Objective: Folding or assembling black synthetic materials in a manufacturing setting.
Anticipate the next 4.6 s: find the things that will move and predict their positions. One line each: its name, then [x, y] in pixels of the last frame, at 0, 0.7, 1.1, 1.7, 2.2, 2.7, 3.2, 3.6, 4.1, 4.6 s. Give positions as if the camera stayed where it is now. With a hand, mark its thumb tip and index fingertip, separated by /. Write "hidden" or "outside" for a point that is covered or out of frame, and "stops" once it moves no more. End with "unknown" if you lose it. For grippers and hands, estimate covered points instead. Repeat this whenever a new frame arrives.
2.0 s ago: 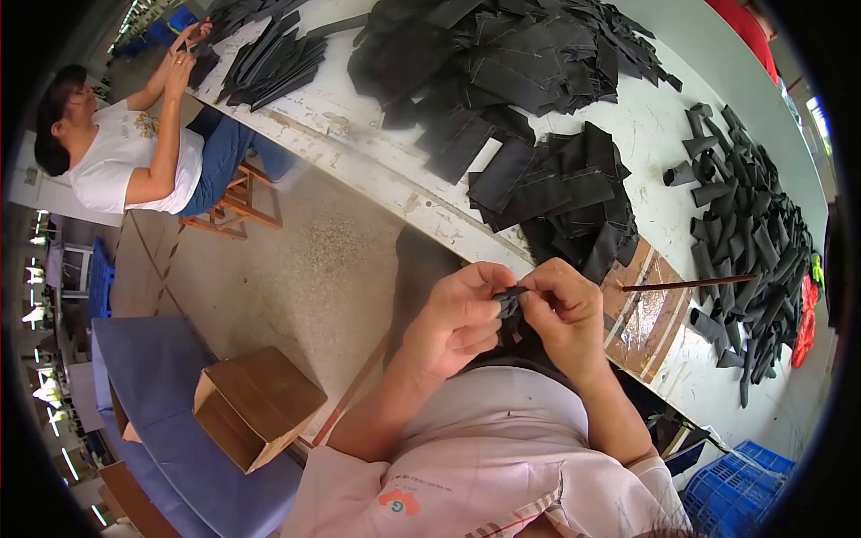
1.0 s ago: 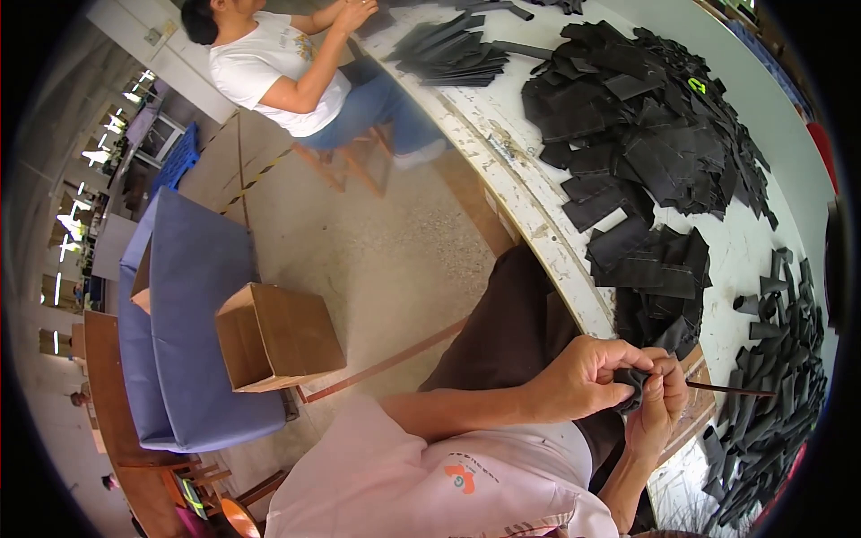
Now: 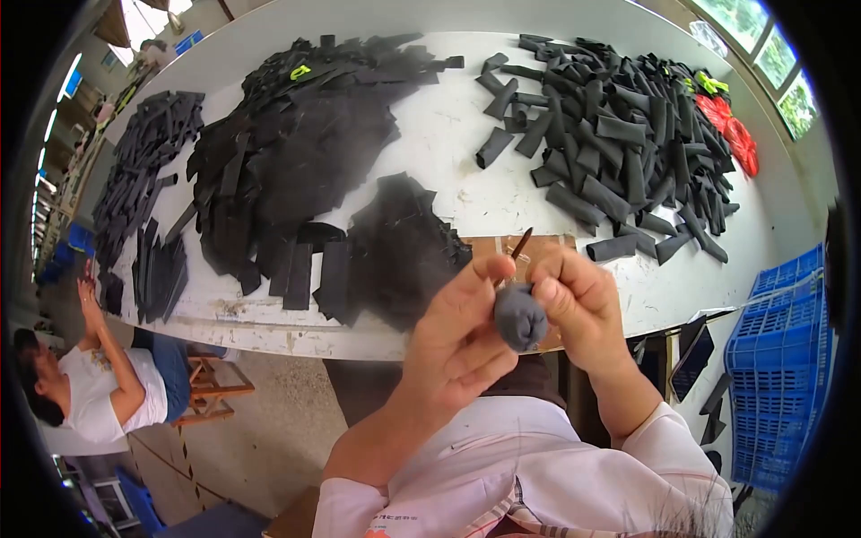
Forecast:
black fabric sleeve: [519, 317] [481, 224] [510, 263] [476, 251] [521, 255] [497, 254] [523, 256] [486, 251] [511, 245] hidden
left hand: [480, 288]/[508, 265] [450, 219]/[468, 192] [485, 261]/[502, 232] [450, 248]/[467, 215] [507, 252]/[509, 236] [513, 253]/[513, 235] [527, 247]/[531, 228] [446, 234]/[454, 229] [469, 258]/[477, 249] [326, 314]/[326, 310]
right hand: [535, 284]/[535, 297] [501, 214]/[495, 241] [511, 223]/[509, 252] [494, 224]/[505, 254] [523, 225]/[513, 238] [504, 280]/[511, 269] [504, 280]/[505, 266] [492, 290]/[519, 279] [508, 277]/[536, 272] [552, 240]/[554, 253]

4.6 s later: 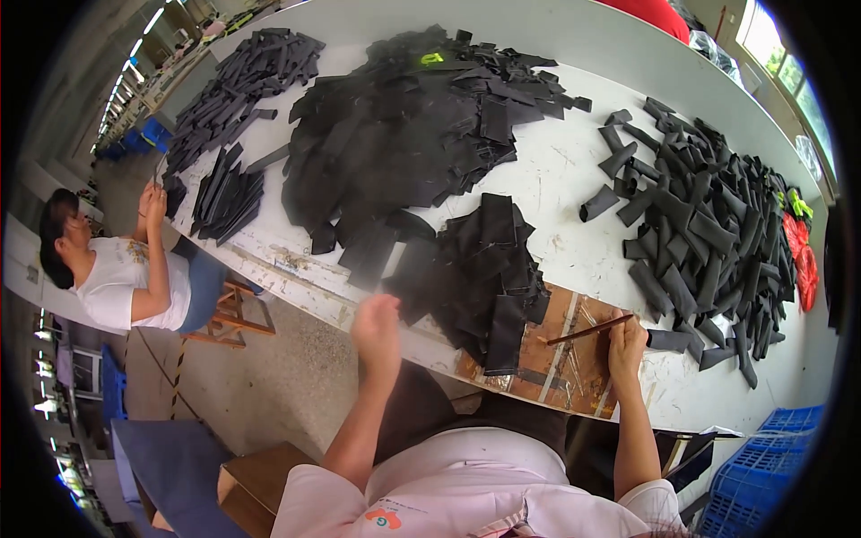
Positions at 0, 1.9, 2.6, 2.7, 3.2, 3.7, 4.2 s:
left hand: [388, 304]/[389, 300] [358, 302]/[356, 299] stops

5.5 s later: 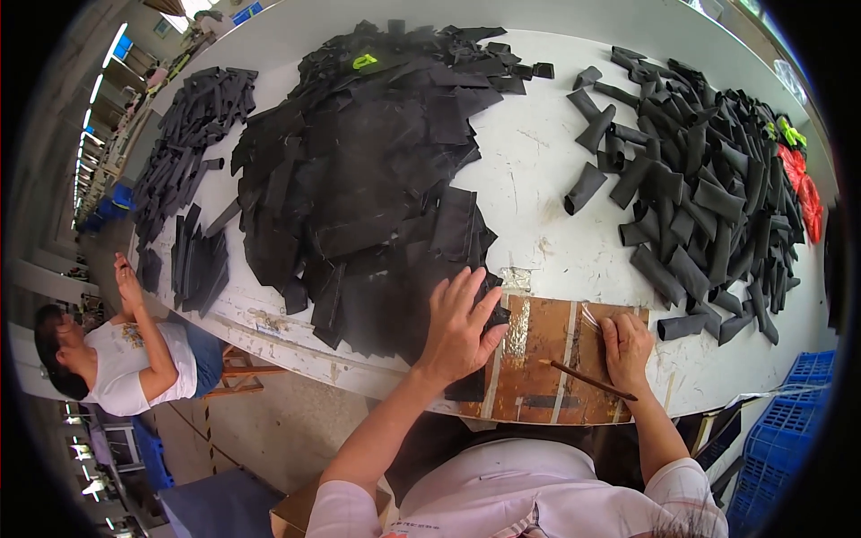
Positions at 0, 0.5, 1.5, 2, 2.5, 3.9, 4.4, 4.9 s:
black fabric sleeve: [455, 222] [471, 227] [423, 254] [374, 282] [383, 312] [471, 407] [464, 427] [458, 420]
left hand: [491, 314]/[491, 284] [456, 222]/[448, 219] [412, 246]/[406, 244] [354, 271]/[350, 269] [365, 299]/[363, 292] [450, 414]/[456, 411] [466, 425]/[461, 418] [448, 414]/[444, 408]
right hand: [606, 319]/[615, 329] [611, 315]/[617, 327] [615, 303]/[619, 312] [615, 307]/[619, 311] [616, 308]/[620, 314] [499, 418]/[494, 409] [468, 468]/[485, 408] [480, 414]/[472, 405]

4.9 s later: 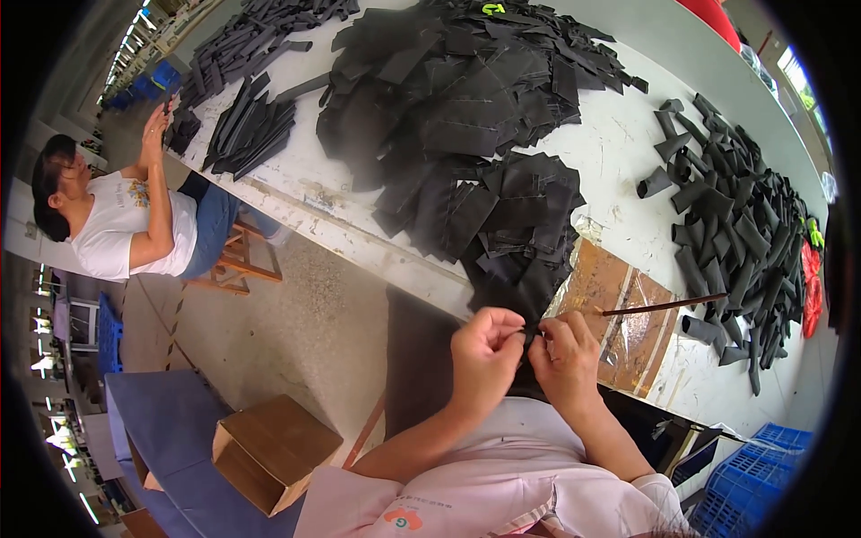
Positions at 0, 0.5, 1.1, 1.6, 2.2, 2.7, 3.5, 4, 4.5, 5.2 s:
black fabric sleeve: [530, 336] [543, 337] [564, 390] [570, 360] [572, 390] [591, 397] [674, 299] [697, 297] [691, 300] [698, 301]
left hand: [517, 331]/[517, 321] [538, 342]/[540, 322] [555, 402]/[578, 361] [559, 356]/[569, 340] [563, 386]/[585, 343] [586, 392]/[610, 353] [665, 274]/[673, 266] [677, 271]/[682, 261] [666, 286]/[671, 280] [677, 292]/[679, 282]
right hand: [541, 341]/[542, 327] [557, 341]/[559, 341] [581, 355]/[572, 363] [574, 353]/[582, 352] [586, 357]/[576, 365] [614, 371]/[604, 374] [693, 288]/[677, 305] [693, 295]/[689, 290] [688, 294]/[682, 285] [690, 288]/[681, 284]

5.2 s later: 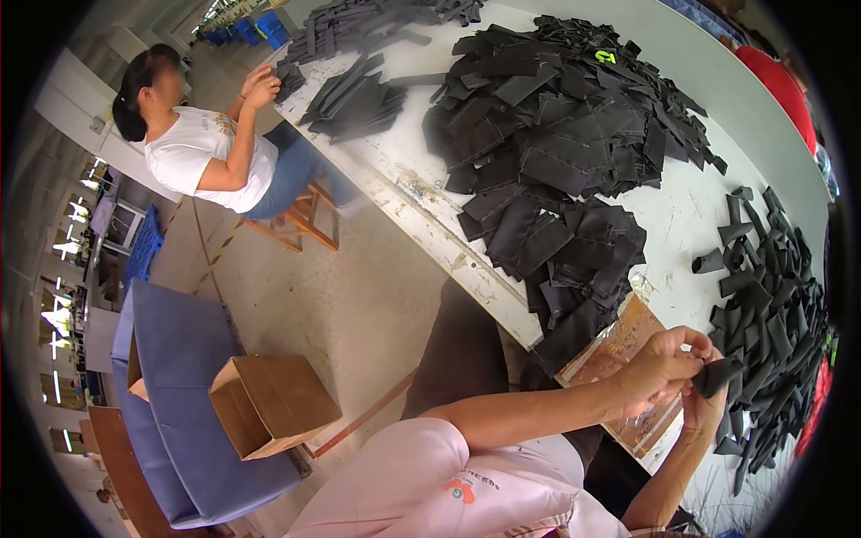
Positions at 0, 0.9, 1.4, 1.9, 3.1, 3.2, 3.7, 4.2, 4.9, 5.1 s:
black fabric sleeve: [716, 375] [697, 382] [701, 376] [686, 362] [683, 358] [692, 362] hidden hidden hidden hidden
black fabric sleeve: hidden hidden hidden hidden hidden hidden [531, 231] [521, 224] [599, 351] [599, 360]
left hand: [700, 361]/[704, 353] [682, 362]/[688, 355] [696, 366]/[708, 357] [701, 373]/[703, 359] [701, 340]/[707, 334] [699, 353]/[706, 340] [536, 258]/[532, 234] [526, 236]/[522, 234] [580, 337]/[578, 338] [589, 342]/[585, 344]
right hand: [712, 362]/[705, 357] [696, 358]/[684, 367] [701, 395]/[704, 363] [660, 375]/[671, 375] [656, 374]/[661, 382] [671, 379]/[675, 387] [687, 396]/[660, 403] [590, 386]/[589, 392] [592, 349]/[592, 346] [592, 357]/[594, 354]

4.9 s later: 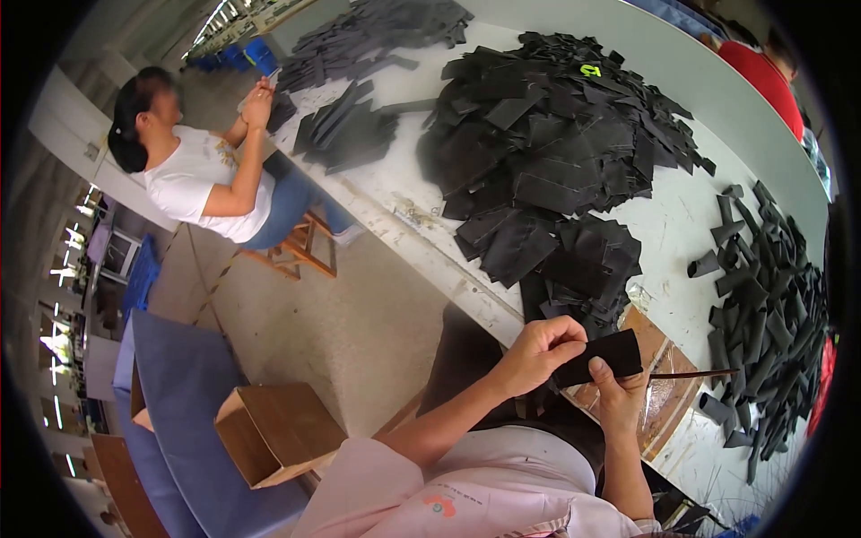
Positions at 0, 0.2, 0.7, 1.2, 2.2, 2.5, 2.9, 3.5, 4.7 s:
black fabric sleeve: [600, 358] [601, 367] [605, 348] [600, 346] [598, 366] [594, 368] [601, 378] [600, 384] [589, 387]
left hand: [581, 347]/[579, 348] [590, 351]/[587, 353] [569, 344]/[570, 341] [579, 349]/[583, 345] [595, 379]/[596, 371] [590, 372]/[590, 366] [600, 388]/[605, 367] [590, 391]/[599, 370] [580, 385]/[587, 364]
right hand: [594, 357]/[593, 354] [594, 365]/[595, 362] [610, 356]/[618, 350] [614, 363]/[619, 343] [597, 389]/[611, 376] [603, 381]/[605, 372] [608, 381]/[611, 381] [616, 378]/[611, 384] [603, 388]/[599, 398]

